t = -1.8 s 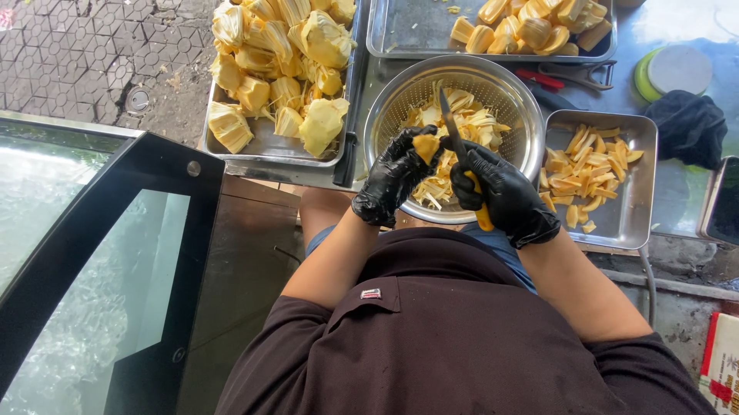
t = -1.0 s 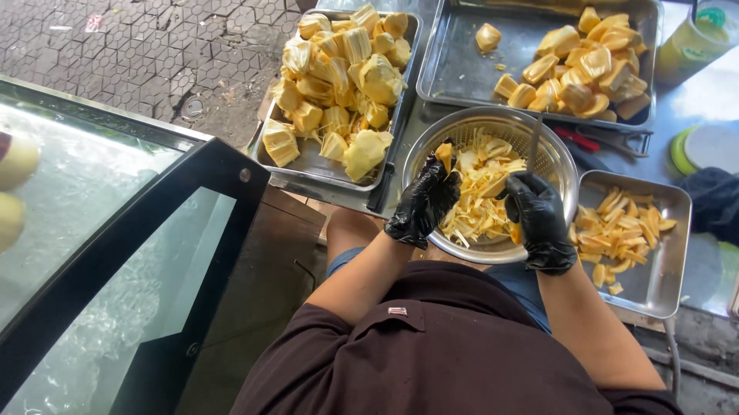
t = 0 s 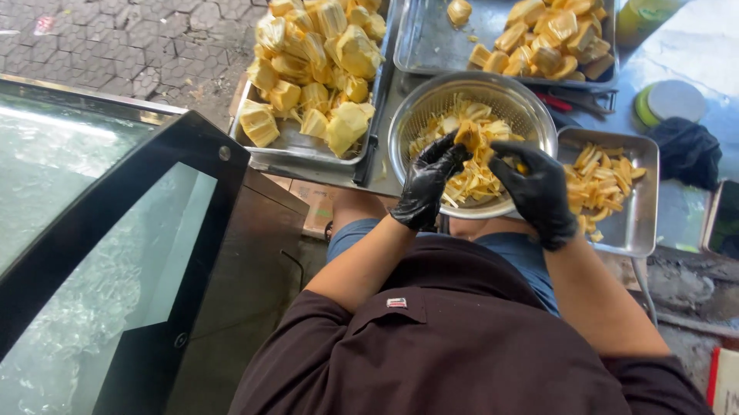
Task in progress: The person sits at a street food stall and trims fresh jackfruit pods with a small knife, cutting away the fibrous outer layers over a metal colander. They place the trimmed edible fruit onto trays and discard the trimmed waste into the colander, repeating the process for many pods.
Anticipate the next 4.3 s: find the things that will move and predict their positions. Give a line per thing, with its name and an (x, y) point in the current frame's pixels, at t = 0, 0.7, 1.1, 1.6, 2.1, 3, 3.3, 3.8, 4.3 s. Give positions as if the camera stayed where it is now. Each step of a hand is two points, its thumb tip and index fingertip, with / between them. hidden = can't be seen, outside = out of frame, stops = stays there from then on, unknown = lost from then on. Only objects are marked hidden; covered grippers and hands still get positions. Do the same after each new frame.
small knife with yellow handle: (516, 161) (505, 127) (494, 134) (476, 150) (492, 129) (471, 144) (501, 134) (488, 145) (513, 169)
small orange jackfruit piece: (468, 137) (471, 144) (481, 153) (460, 153) (461, 150) (459, 152) (455, 160) (456, 139) (497, 136)
left hand: (459, 152)/(463, 135) (466, 154)/(462, 140) (478, 158)/(484, 162) (461, 155)/(463, 148) (462, 160)/(461, 154) (455, 164)/(454, 153) (451, 167)/(452, 157) (449, 142)/(457, 145) (488, 139)/(489, 147)
right hand: (491, 163)/(495, 145) (483, 152)/(483, 145) (481, 152)/(473, 145) (477, 153)/(473, 132) (472, 157)/(466, 144) (461, 159)/(460, 144) (480, 134)/(482, 126) (480, 160)/(486, 130) (511, 180)/(517, 145)

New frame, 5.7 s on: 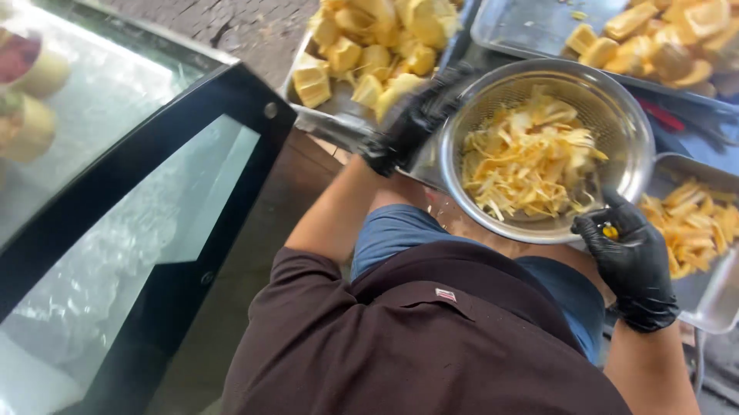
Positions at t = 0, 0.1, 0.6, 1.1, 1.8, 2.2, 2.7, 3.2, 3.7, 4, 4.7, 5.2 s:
small knife with yellow handle: (604, 216) (588, 202) (575, 194) (554, 190) (574, 159) (589, 136) (608, 139) (570, 150) (561, 147) (600, 138) (559, 173) (506, 180)
pale fibrous jackfruit pod: (367, 91) (367, 91) (361, 79) (357, 68) (526, 171) (540, 159) (595, 155) (555, 151) (503, 108) (467, 94) (495, 128) (491, 129)
left hand: (458, 105)/(466, 82) (379, 84)/(374, 59) (358, 104)/(375, 72) (358, 77)/(360, 65) (520, 162)/(536, 128) (515, 119)/(524, 115) (514, 130)/(499, 121) (496, 158)/(502, 108) (503, 130)/(502, 88) (452, 99)/(465, 77) (508, 161)/(506, 110) (502, 158)/(496, 108)
right hand: (585, 215)/(592, 212) (560, 210)/(568, 202) (544, 205)/(558, 171) (543, 200)/(543, 173) (496, 182)/(555, 120) (514, 176)/(543, 121) (603, 171)/(576, 121) (584, 130)/(548, 138) (546, 139)/(528, 138) (565, 138)/(552, 124) (559, 156)/(553, 146) (509, 193)/(519, 148)

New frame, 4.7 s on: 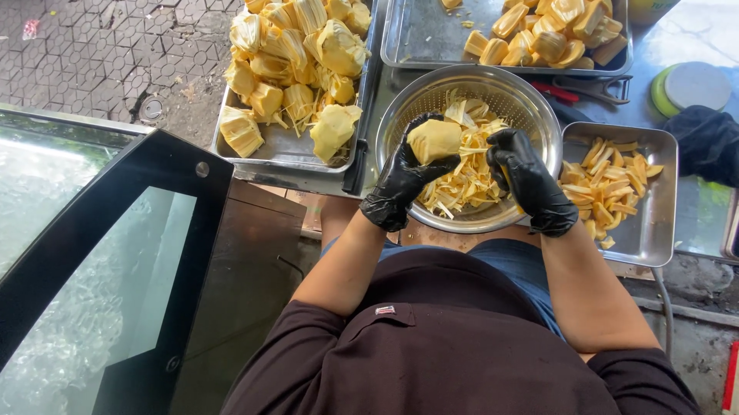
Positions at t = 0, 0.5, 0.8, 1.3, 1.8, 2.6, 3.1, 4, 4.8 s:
small knife with yellow handle: (505, 167) (459, 182) (437, 168) (423, 153) (440, 152) (447, 122) (476, 128) (469, 146) (443, 152)
pale fibrous jackfruit pod: (434, 141) (437, 143) (437, 142) (432, 129) (429, 138) (431, 137) (417, 130) (422, 136) (419, 143)
left hand: (457, 166)/(444, 123) (452, 164)/(435, 122) (456, 161)/(438, 127) (427, 136)/(423, 117) (446, 150)/(424, 120) (444, 156)/(427, 122) (445, 148)/(432, 111) (450, 157)/(418, 116) (445, 155)/(417, 120)
right hand: (500, 152)/(493, 144) (465, 194)/(463, 153) (440, 180)/(442, 139) (431, 165)/(437, 122) (446, 168)/(455, 123) (458, 144)/(453, 114) (482, 124)/(474, 131) (477, 155)/(483, 115) (447, 167)/(451, 122)

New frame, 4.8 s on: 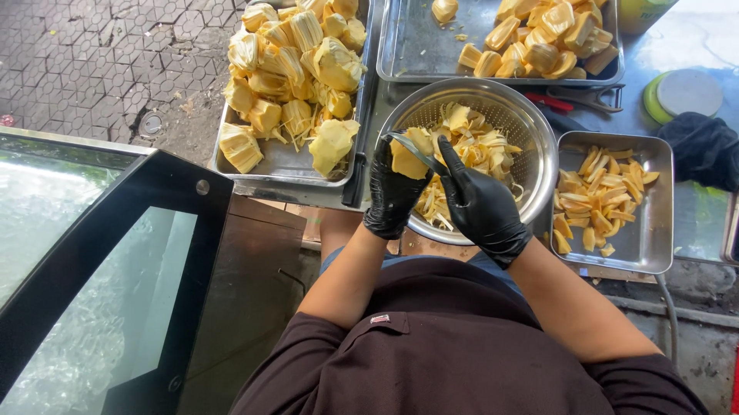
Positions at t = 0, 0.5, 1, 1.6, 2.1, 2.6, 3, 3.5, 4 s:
small knife with yellow handle: (434, 165) (442, 138) (485, 141) (490, 134) (458, 157) (434, 154) (439, 138) (509, 128) (475, 143)
pale fibrous jackfruit pod: (411, 154) (422, 167) (400, 144) (439, 147) (423, 150) (429, 156) (430, 154) (411, 153) (416, 134)
left hand: (438, 165)/(409, 132) (443, 172)/(428, 143) (424, 161)/(398, 121) (440, 166)/(436, 122) (404, 143)/(423, 132) (408, 143)/(422, 133) (405, 141)/(422, 131) (395, 132)/(425, 120) (397, 135)/(436, 121)
right hand: (439, 179)/(441, 135) (448, 157)/(443, 127) (491, 133)/(477, 145) (459, 154)/(461, 136) (464, 169)/(469, 130) (439, 171)/(449, 125) (449, 162)/(446, 120) (505, 132)/(503, 105) (454, 160)/(461, 125)

